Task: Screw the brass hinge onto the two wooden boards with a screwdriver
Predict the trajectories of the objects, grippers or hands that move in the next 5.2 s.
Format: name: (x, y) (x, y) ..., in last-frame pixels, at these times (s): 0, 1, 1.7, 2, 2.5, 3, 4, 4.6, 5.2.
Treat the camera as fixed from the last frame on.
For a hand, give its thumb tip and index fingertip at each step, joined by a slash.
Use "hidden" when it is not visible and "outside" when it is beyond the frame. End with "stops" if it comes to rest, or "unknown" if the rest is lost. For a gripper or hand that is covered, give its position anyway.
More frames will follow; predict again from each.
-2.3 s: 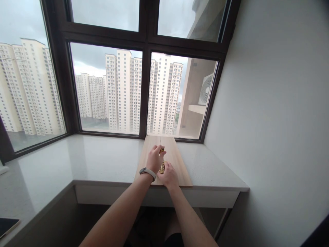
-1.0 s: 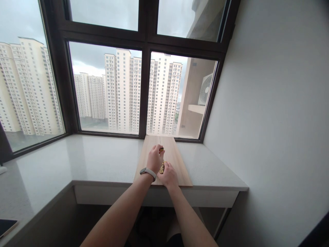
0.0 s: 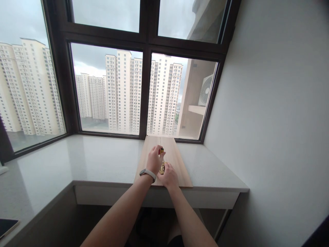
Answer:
yellow and black screwdriver: (161, 152) (161, 152) (161, 151) (161, 152) (160, 152) (161, 152) (161, 152) (160, 149) (169, 150)
right hand: (159, 171)/(164, 164) (159, 172)/(164, 165) (159, 171)/(163, 165) (159, 171)/(164, 165) (159, 171)/(164, 164) (159, 171)/(164, 165) (159, 171)/(163, 165) (162, 163)/(166, 160) (165, 150)/(167, 152)

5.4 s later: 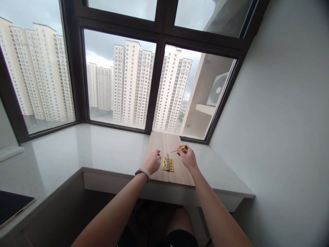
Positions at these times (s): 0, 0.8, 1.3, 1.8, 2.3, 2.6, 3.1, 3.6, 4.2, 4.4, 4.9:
yellow and black screwdriver: (181, 149) (176, 149) (173, 150) (170, 148) (168, 148) (170, 148) (170, 146) (170, 146) (167, 148) (165, 147) (165, 145)
left hand: (161, 156)/(161, 152) (160, 163)/(160, 157) (159, 163)/(160, 158) (161, 163)/(163, 161) (158, 163)/(162, 156) stops
right hand: (178, 147)/(179, 148) (173, 148)/(174, 149) (171, 148)/(172, 149) (167, 146)/(169, 149) (165, 146)/(167, 148) (167, 145)/(169, 148) (167, 144)/(169, 146) (166, 145)/(170, 148) (162, 147)/(166, 150) (162, 147)/(164, 145) (162, 145)/(164, 148)

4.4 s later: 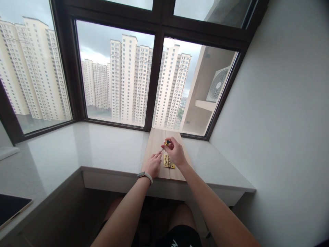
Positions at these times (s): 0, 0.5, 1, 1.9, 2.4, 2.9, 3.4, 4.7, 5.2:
yellow and black screwdriver: (167, 144) (166, 143) (175, 139) (181, 146) (180, 147) (179, 146) (178, 145) (177, 148) (177, 149)
left hand: (161, 160)/(163, 152) (161, 160)/(164, 153) (159, 163)/(166, 156) (164, 162)/(164, 159) stops
right hand: (163, 144)/(164, 142) (163, 143)/(165, 145) (173, 137)/(174, 139) (179, 143)/(180, 146) (178, 144)/(180, 147) (177, 144)/(180, 147) (177, 144)/(177, 138) (175, 145)/(176, 147) (177, 150)/(176, 150)

